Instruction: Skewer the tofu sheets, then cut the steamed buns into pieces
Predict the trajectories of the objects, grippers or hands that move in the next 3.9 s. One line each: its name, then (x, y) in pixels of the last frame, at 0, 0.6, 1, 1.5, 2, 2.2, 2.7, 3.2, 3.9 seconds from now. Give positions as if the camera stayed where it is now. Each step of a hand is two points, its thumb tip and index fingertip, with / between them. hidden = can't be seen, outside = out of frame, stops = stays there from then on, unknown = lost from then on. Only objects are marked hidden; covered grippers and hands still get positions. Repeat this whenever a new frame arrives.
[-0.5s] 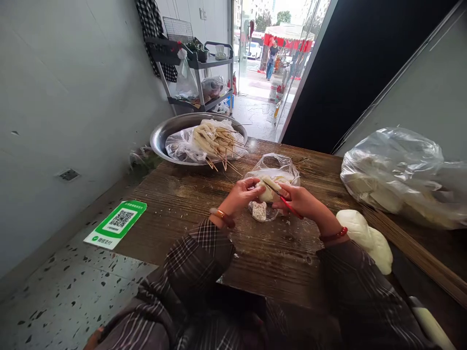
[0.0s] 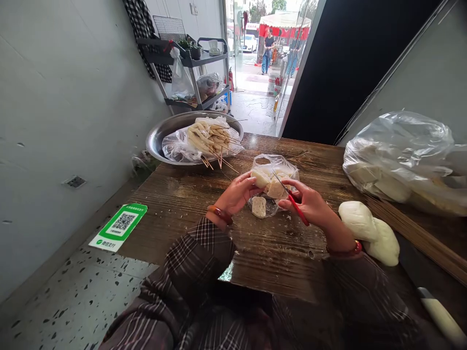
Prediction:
red-handled scissors: (292, 199) (293, 207) (294, 210) (293, 210) (293, 208) (292, 207) (290, 210) (289, 208) hidden
white steamed bun piece: (262, 178) (266, 176) (270, 178) (271, 180) (268, 178) (267, 178) (272, 183) (268, 182) (269, 186)
left hand: (259, 180)/(264, 174) (266, 180)/(266, 172) (270, 185)/(268, 176) (272, 187)/(269, 177) (269, 184)/(267, 174) (266, 182)/(265, 177) (271, 187)/(269, 182) (268, 185)/(265, 183) (272, 190)/(268, 187)
right hand: (278, 202)/(281, 184) (279, 220)/(281, 189) (280, 222)/(279, 188) (278, 219)/(277, 189) (280, 210)/(279, 189) (279, 210)/(280, 188) (277, 219)/(274, 188) (275, 211)/(272, 191) unknown

